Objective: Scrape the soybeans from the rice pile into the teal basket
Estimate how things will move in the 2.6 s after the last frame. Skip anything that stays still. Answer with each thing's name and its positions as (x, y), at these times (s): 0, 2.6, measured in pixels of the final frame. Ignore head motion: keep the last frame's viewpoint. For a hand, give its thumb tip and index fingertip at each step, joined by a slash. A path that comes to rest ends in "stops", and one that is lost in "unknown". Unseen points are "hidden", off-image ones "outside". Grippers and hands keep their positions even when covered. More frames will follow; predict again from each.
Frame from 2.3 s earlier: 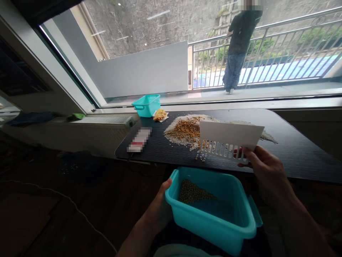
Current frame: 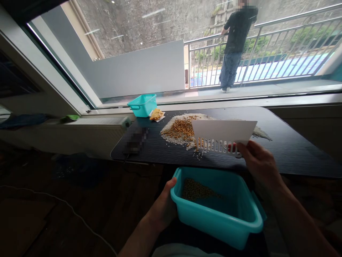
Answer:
teal plastic basket with green beans: (216, 204) (226, 203)
white slotted plastic scraper: (223, 136) (246, 124)
left hand: (178, 174)/(194, 173) (175, 186)/(195, 194)
right hand: (234, 142)/(231, 143) (260, 135)/(260, 140)

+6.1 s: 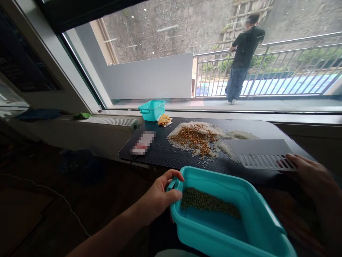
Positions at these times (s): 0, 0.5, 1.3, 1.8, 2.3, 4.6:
teal plastic basket with green beans: (226, 216) (225, 207) (240, 179) (240, 176) (237, 181) (283, 239)
white slotted plastic scraper: (262, 154) (261, 154) (261, 154) (261, 154) (261, 154) (255, 158)
left hand: (183, 195)/(181, 182) (182, 183)/(177, 173) (211, 168)/(206, 154) (219, 174)/(207, 155) (209, 167)/(215, 152) (233, 203)/(226, 198)
right hand: (281, 149)/(281, 161) (292, 152)/(291, 155) (269, 171)/(270, 180) (271, 165)/(272, 178) (258, 165)/(263, 177) (260, 163)/(248, 142)

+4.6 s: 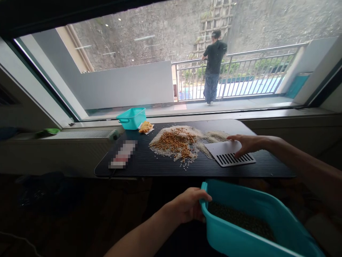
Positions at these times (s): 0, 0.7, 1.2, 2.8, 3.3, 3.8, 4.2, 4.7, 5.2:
teal plastic basket with green beans: (254, 223) (257, 219) (259, 219) (257, 218) (246, 210) (247, 205) (253, 213) (223, 213) (191, 209)
white slotted plastic scraper: (230, 153) (230, 153) (230, 153) (233, 130) (235, 145) (235, 143) (234, 142) (226, 137) (205, 147)
left hand: (213, 200)/(207, 196) (216, 196)/(209, 193) (219, 195)/(210, 193) (215, 195)/(210, 195) (210, 196)/(207, 197) (212, 194)/(205, 196) (214, 195)/(209, 198) (193, 197)/(191, 199) (162, 198)/(162, 203)
right hand: (233, 156)/(223, 139) (234, 155)/(226, 138) (235, 156)/(227, 138) (258, 120)/(261, 119) (258, 136)/(258, 134) unknown

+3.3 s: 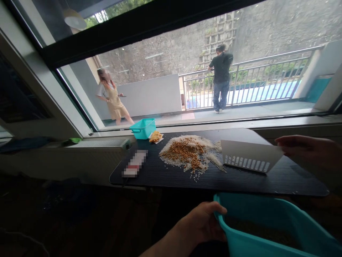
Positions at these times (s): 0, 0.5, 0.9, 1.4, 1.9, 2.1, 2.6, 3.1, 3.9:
teal plastic basket with green beans: (268, 231) (269, 225) (277, 235) (241, 232) (204, 225) (201, 225) (198, 225) (196, 223) (203, 224)
white slotted plastic scraper: (249, 156) (248, 153) (248, 152) (238, 147) (216, 158) (212, 160) (208, 160) (204, 161) (198, 170)
left hand: (224, 211)/(221, 212) (226, 210)/(219, 211) (229, 211)/(224, 213) (205, 211)/(204, 214) (174, 210)/(173, 216) (171, 208)/(169, 216) (168, 208)/(166, 216) (167, 207)/(166, 212) (173, 206)/(171, 210)

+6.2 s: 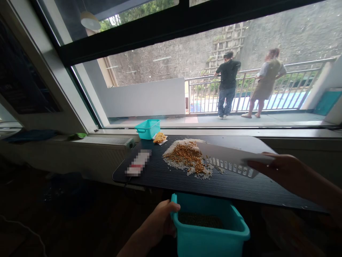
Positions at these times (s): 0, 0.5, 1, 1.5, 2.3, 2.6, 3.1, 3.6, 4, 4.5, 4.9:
teal plastic basket with green beans: (209, 227) (203, 225) (206, 226) stops
white slotted plastic scraper: hidden (234, 158) (235, 162) (240, 166) (241, 169) (241, 170) (240, 168) (237, 169) (228, 165) (233, 162) (240, 159)
left hand: (181, 203)/(177, 208) (176, 202)/(171, 212) (176, 204)/(170, 218) (177, 203)/(172, 216) stops

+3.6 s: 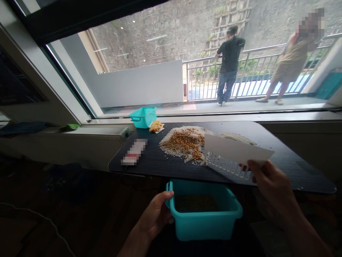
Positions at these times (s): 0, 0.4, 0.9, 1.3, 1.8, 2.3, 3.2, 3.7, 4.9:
white slotted plastic scraper: (236, 155) (227, 151) (232, 148) (240, 145) (248, 137) (240, 149) (229, 149) (226, 149) (230, 150)
right hand: (246, 159)/(249, 167) (239, 153)/(240, 159) (240, 154)/(241, 158) (248, 155)/(253, 159) (253, 157)/(255, 159) (249, 159)/(244, 164) (236, 159)/(233, 163) (234, 158)/(231, 162) (239, 160)/(235, 163)

